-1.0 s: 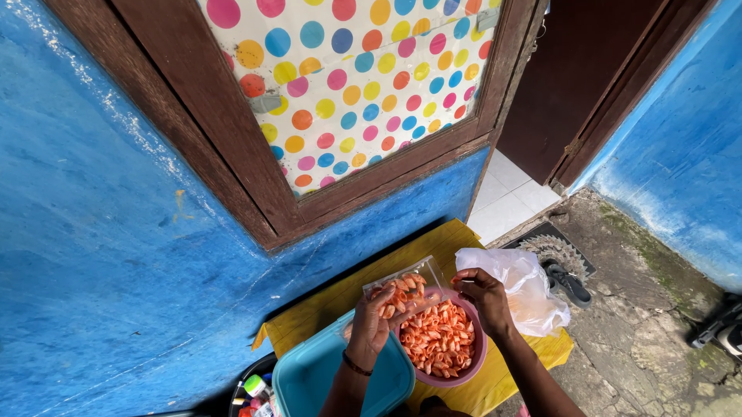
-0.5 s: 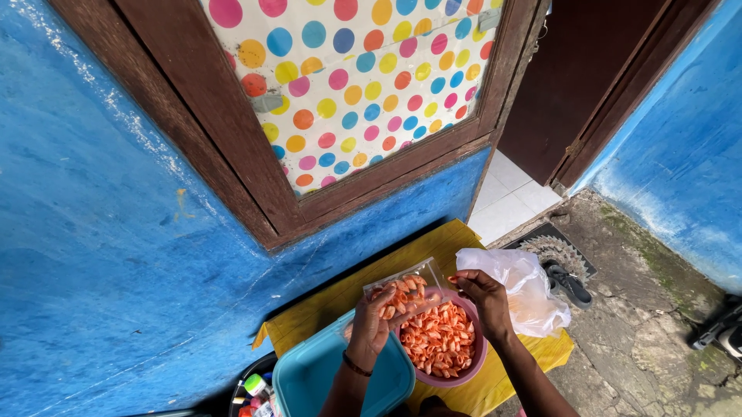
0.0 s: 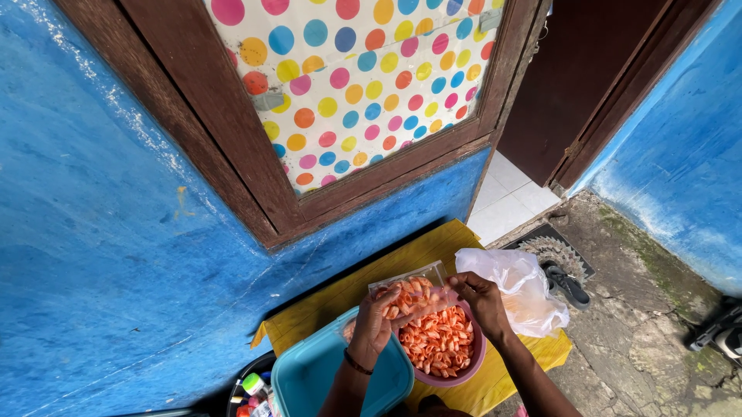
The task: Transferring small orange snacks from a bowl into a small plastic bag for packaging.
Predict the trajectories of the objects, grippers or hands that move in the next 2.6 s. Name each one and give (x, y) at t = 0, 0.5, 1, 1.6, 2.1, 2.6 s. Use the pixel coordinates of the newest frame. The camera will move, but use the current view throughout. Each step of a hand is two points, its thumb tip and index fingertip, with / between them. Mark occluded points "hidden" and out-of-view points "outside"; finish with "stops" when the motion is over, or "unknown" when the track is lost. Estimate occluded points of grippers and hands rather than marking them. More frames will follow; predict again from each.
right hand: (453, 280)/(445, 284) (456, 280)/(444, 287) (457, 281)/(450, 297) (454, 284)/(456, 298) (458, 283)/(449, 294) (437, 335)/(437, 323)

